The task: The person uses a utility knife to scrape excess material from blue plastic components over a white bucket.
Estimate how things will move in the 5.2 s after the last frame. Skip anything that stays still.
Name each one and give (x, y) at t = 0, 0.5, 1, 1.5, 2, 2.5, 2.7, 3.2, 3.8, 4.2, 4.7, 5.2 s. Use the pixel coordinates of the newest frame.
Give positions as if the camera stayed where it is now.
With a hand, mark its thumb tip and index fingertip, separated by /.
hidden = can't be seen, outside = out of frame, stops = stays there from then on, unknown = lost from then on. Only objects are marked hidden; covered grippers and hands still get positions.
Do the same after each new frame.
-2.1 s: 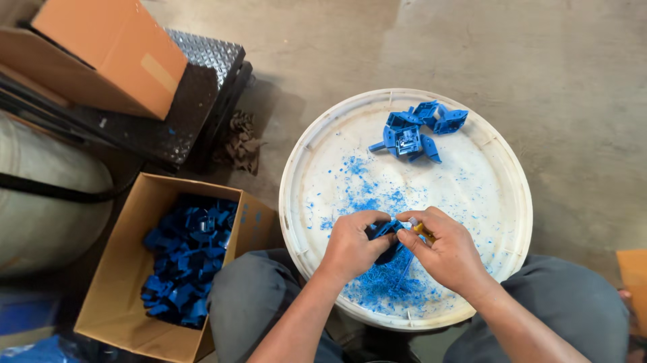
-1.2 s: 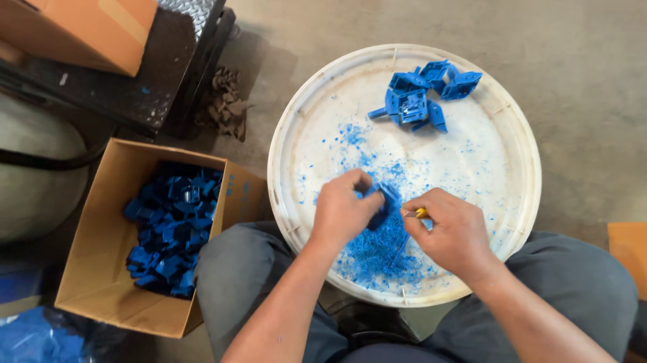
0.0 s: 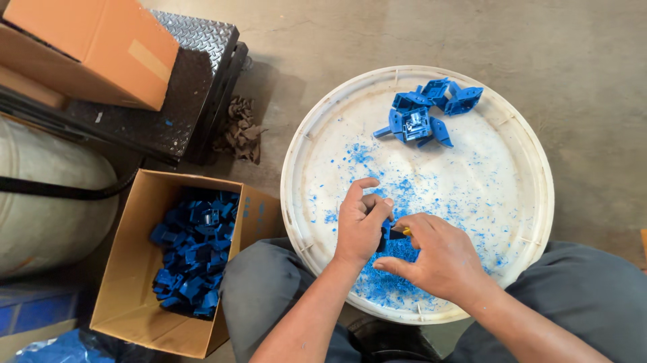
yellow utility knife: (408, 231) (406, 233) (409, 234) (430, 236) (427, 238) (426, 235) (426, 237) (426, 239) (412, 214) (410, 217) (411, 219) (410, 223)
left hand: (389, 201)/(381, 183) (391, 203)/(384, 186) (395, 204)/(389, 189) (390, 201)/(385, 188) (391, 201)/(386, 188) (389, 194)/(383, 183) (388, 193)/(382, 182) (384, 192)/(377, 182) (371, 187)/(385, 206) (376, 190)/(380, 212) (381, 191)/(382, 213) (385, 191)/(390, 214)
right hand: (378, 267)/(398, 229) (378, 264)/(400, 235) (380, 266)/(405, 239) (377, 260)/(402, 245) (376, 257)/(402, 241) (377, 253)/(406, 242) (376, 252)/(405, 241) (377, 252)/(404, 250) (381, 239)/(402, 214) (379, 251)/(405, 216) (379, 254)/(407, 218) (380, 253)/(411, 228)

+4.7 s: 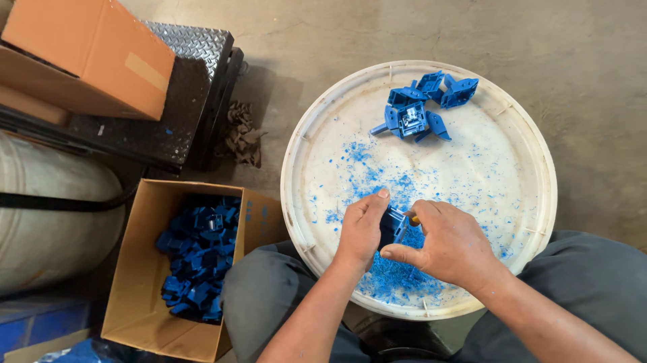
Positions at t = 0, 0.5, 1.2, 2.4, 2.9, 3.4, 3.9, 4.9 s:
blue plastic component: (391, 226) (393, 227) (387, 216) (385, 212) (388, 225) stops
yellow utility knife: (416, 220) (414, 223) (412, 232) (433, 241) (412, 226) (409, 229) (425, 241) (429, 241)
left hand: (383, 193)/(386, 215) (388, 193)/(394, 216) (373, 188)/(380, 206) (386, 205)/(382, 211) (384, 192)/(383, 213) (384, 194)/(382, 216) (381, 194)/(380, 215) (380, 190)/(382, 213)
right hand: (384, 257)/(411, 219) (385, 255)/(416, 228) (388, 240)/(414, 242) (385, 241)/(414, 248) (382, 262)/(405, 225) (379, 264)/(405, 230) (382, 259)/(407, 242) (383, 256)/(413, 247)

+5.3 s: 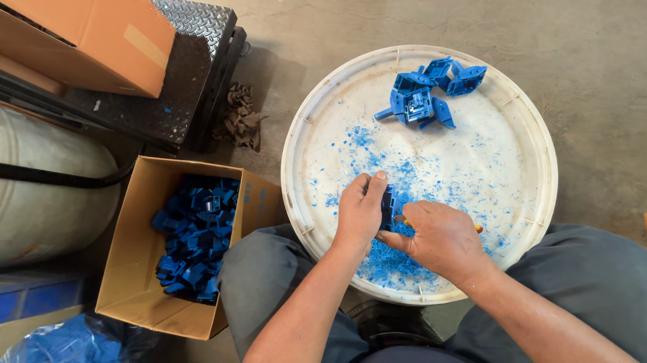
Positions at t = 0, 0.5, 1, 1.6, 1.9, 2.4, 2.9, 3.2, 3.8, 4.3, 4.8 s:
yellow utility knife: (430, 223) (429, 225) (417, 208) (429, 212) (428, 213) (428, 213) (427, 213) (427, 213) (426, 214) (408, 225) (408, 217)
left hand: (382, 174)/(382, 196) (379, 175)/(383, 195) (376, 174)/(378, 186) (380, 171)/(376, 186) (381, 171)/(376, 187) (381, 173)/(376, 188) (380, 171)/(376, 187) (380, 172)/(376, 187) (378, 175)/(374, 190) (386, 177)/(379, 187) (371, 175)/(370, 185)
right hand: (381, 237)/(415, 228) (381, 239)/(412, 229) (385, 227)/(408, 212) (383, 228)/(407, 212) (383, 228)/(408, 213) (383, 228)/(409, 215) (384, 227)/(409, 212) (383, 228)/(408, 213) (382, 230)/(407, 214) (382, 232)/(414, 236) (381, 225)/(405, 226)

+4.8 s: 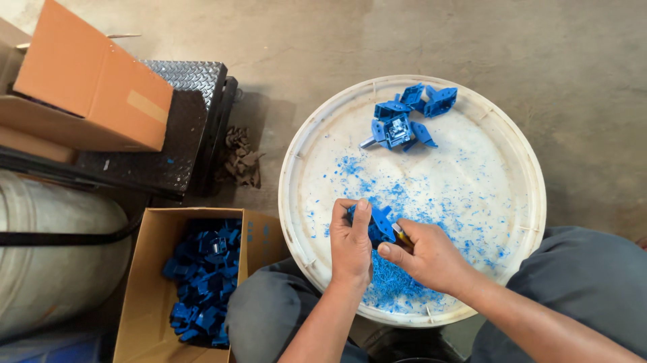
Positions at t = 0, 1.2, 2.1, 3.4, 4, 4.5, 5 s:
blue plastic component: (377, 225) (387, 237) (383, 227) (385, 232) (380, 222) (384, 232) (384, 237)
yellow utility knife: (405, 237) (413, 222) (415, 231) (426, 244) (413, 235) (412, 229) (408, 232)
left hand: (363, 202)/(363, 211) (379, 204)/(378, 217) (365, 191)/(370, 201) (366, 203)/(375, 211) (364, 202)/(364, 204) (380, 210)/(377, 211) (377, 210)/(375, 213)
right hand: (379, 249)/(405, 247) (405, 217)/(409, 221) (391, 254)/(404, 223) (389, 257)/(410, 247) (388, 243)/(407, 245) (393, 236)/(406, 238) (381, 272)/(400, 234)

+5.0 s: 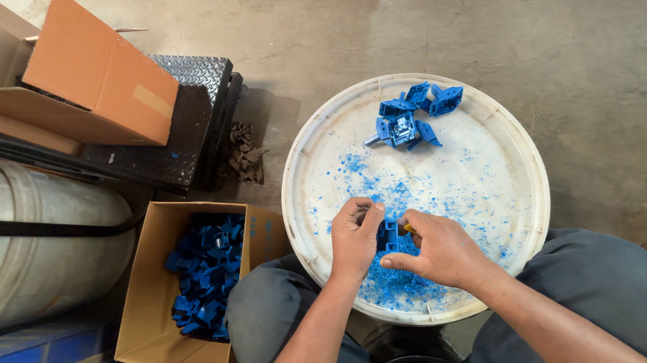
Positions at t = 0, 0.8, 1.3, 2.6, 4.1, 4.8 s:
yellow utility knife: (411, 229) (415, 245) (411, 237) (412, 227) (411, 224) (410, 240)
left hand: (380, 206)/(379, 209) (378, 208)/(376, 210) (375, 200)/(375, 204) (374, 207)/(383, 219) (373, 206)/(378, 228) (370, 205)/(376, 228)
right hand: (383, 268)/(403, 231) (380, 263)/(415, 253) (387, 251)/(413, 247) (384, 248)/(409, 230) (388, 247)/(413, 229) (388, 250)/(414, 246)

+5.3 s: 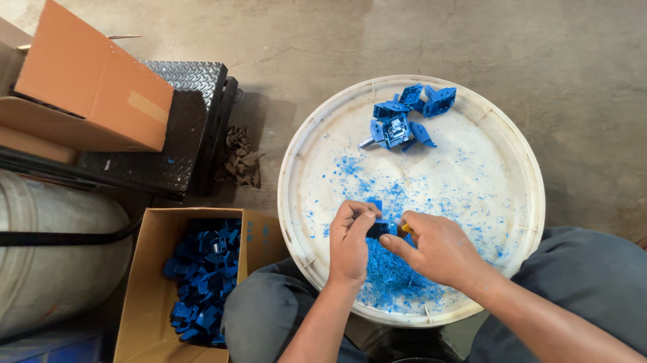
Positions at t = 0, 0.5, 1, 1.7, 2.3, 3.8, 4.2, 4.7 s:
blue plastic component: (377, 222) (381, 219) (378, 216) (383, 235) stops
left hand: (369, 215)/(369, 216) (374, 228)/(372, 220) (374, 219)/(373, 217) (373, 206)/(378, 220) stops
right hand: (383, 244)/(409, 239) (381, 247)/(409, 245) (382, 245)/(409, 243) (381, 272)/(400, 227) (382, 271)/(402, 231) (381, 268)/(401, 236) stops

